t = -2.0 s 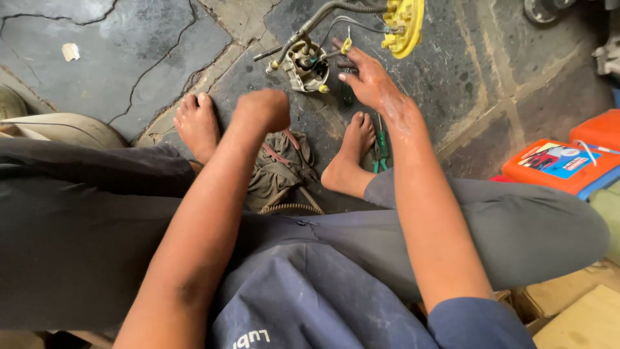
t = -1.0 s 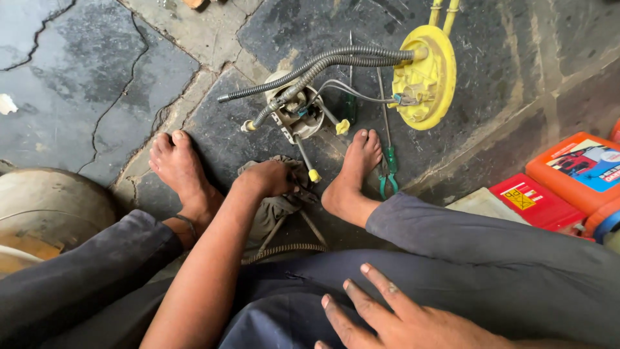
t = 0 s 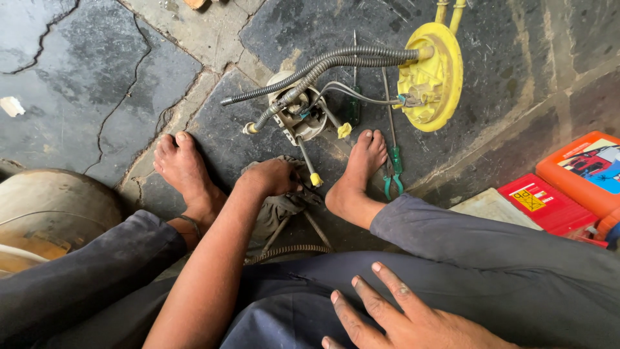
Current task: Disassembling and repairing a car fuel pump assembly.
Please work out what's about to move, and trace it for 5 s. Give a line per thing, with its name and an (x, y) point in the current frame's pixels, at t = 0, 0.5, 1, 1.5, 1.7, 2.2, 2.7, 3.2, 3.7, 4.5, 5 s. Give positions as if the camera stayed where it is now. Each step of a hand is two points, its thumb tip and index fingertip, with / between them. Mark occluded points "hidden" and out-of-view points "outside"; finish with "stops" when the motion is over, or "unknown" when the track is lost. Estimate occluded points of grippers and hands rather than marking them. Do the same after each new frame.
fuel pump assembly with yellow flange: (343, 87) (343, 87) (343, 87) (343, 87) (343, 87) (343, 87) (343, 87) (343, 87) (343, 87) (343, 87) (323, 40)
left hand: (301, 191)/(295, 182) (300, 190)/(291, 180) (295, 181)/(289, 177) (297, 179)/(286, 180) (298, 179)/(288, 178) (297, 179)/(291, 177) (297, 178)/(292, 177) (298, 179)/(291, 177) (297, 180)/(292, 178) (260, 97)/(243, 97) (216, 60)/(220, 50)
right hand: outside/(321, 331) (402, 343)/(357, 297) (366, 270)/(331, 246) (373, 271)/(333, 248) (369, 272)/(334, 250) (367, 274)/(337, 251) (367, 275)/(336, 251) (367, 275)/(337, 252) (365, 278)/(335, 254) (428, 177)/(399, 149) (429, 2)/outside

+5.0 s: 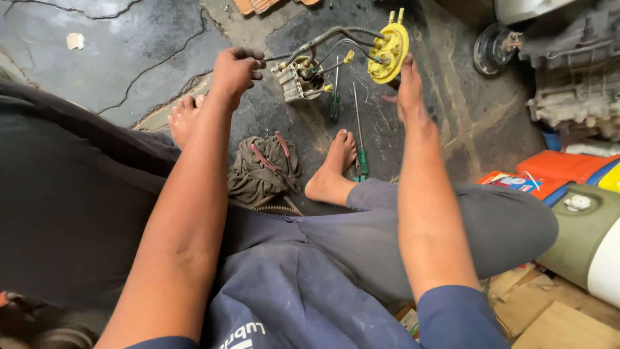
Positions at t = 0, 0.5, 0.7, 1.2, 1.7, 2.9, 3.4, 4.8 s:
fuel pump assembly with yellow flange: (337, 62) (335, 59) (333, 59) (337, 58) (343, 64) (347, 71) (347, 71) (341, 77)
left hand: (253, 57)/(258, 51) (286, 97)/(288, 85) (287, 105)/(290, 93) (281, 76)/(294, 52) (296, 66)/(302, 57) (320, 83)/(327, 75) (319, 81)/(323, 73) (322, 76)/(325, 69)
right hand: (410, 57)/(406, 48) (383, 62)/(391, 42) (375, 57)/(386, 34) (379, 55)/(391, 27) (372, 64)/(382, 36) (365, 69)/(378, 33) (371, 69)/(376, 32) (343, 85)/(338, 79)

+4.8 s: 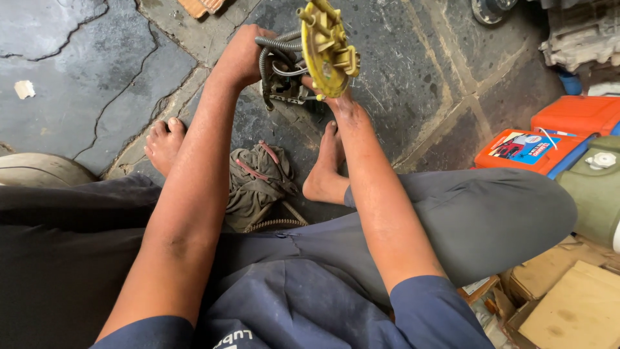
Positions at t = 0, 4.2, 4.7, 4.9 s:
fuel pump assembly with yellow flange: (302, 63) hidden (280, 74) (286, 73)

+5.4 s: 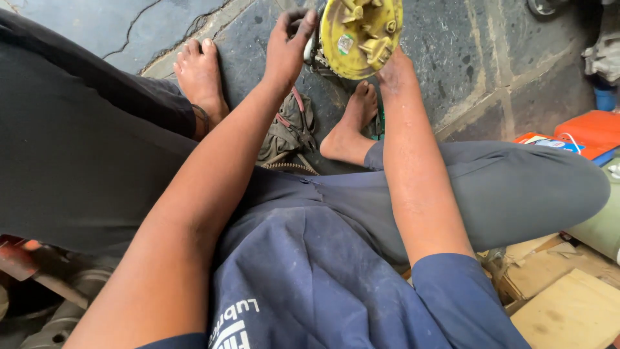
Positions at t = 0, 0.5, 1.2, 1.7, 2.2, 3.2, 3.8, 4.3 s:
fuel pump assembly with yellow flange: (347, 41) (328, 42) (325, 54) (326, 72) (324, 68) (323, 65) (316, 59) (321, 58)
left hand: (316, 26)/(308, 13) (324, 67)/(301, 39) (323, 75)/(305, 50) (332, 98)/(309, 59) (337, 97)/(316, 57) (337, 90)/(315, 48) (335, 84)/(312, 43) (337, 86)/(315, 43)
right hand: (332, 46)/(341, 33) (334, 48)/(346, 31) (349, 68)/(357, 51) (359, 93)/(358, 83) (364, 79)/(366, 73) (368, 82)/(360, 69) (366, 73)/(367, 60) (360, 70)/(365, 59)

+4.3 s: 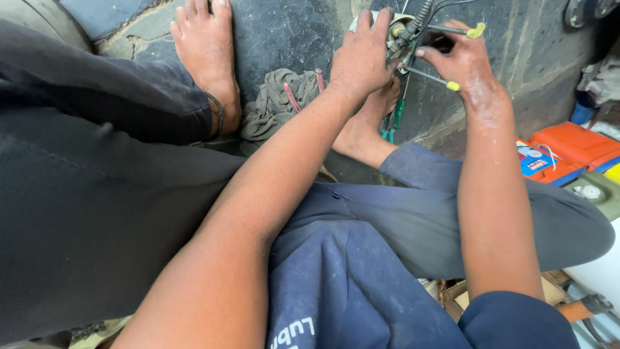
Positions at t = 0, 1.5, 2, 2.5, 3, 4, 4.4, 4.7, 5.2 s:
fuel pump assembly with yellow flange: (407, 35) (394, 50) (417, 30) (405, 14) stops
grey cloth rag: (276, 104) (276, 104) (276, 104) (259, 119) (255, 96) (273, 111) (265, 95) (263, 103) (258, 76)
left hand: (395, 67)/(388, 9) (381, 61)/(389, 47) (339, 85)/(322, 65) (272, 94)/(267, 86) (270, 49)/(259, 32) (232, 24)/(228, 13) (241, 14)/(218, 12) (292, 4)/(284, 2) outside
right hand: (422, 54)/(431, 42) (395, 85)/(406, 56) (400, 83)/(409, 64) (456, 72)/(462, 59) outside (332, 37)/(295, 8) (338, 38)/(304, 8) (306, 20)/(277, 0) (336, 17)/outside

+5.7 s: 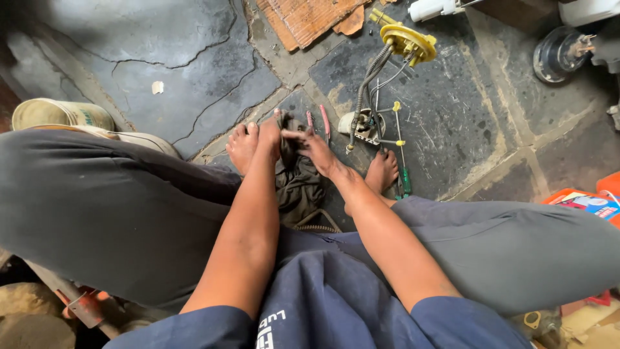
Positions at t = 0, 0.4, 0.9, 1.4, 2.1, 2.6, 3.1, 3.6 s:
grey cloth rag: (297, 174) (292, 187) (293, 183) (287, 184) (280, 211) (294, 247) outside outside
left hand: (281, 112)/(293, 121) (284, 154)/(276, 147) (279, 139)/(278, 123) (274, 150)/(281, 132) (272, 143)/(276, 139) (272, 142)/(262, 128) outside (175, 8)/outside
right hand: (307, 128)/(290, 128) (291, 129)/(296, 115) (302, 125)/(296, 122) (295, 121)/(297, 116) (280, 145)/(275, 142) (291, 209)/(279, 197) (518, 197)/(498, 158) (538, 183)/(529, 153)

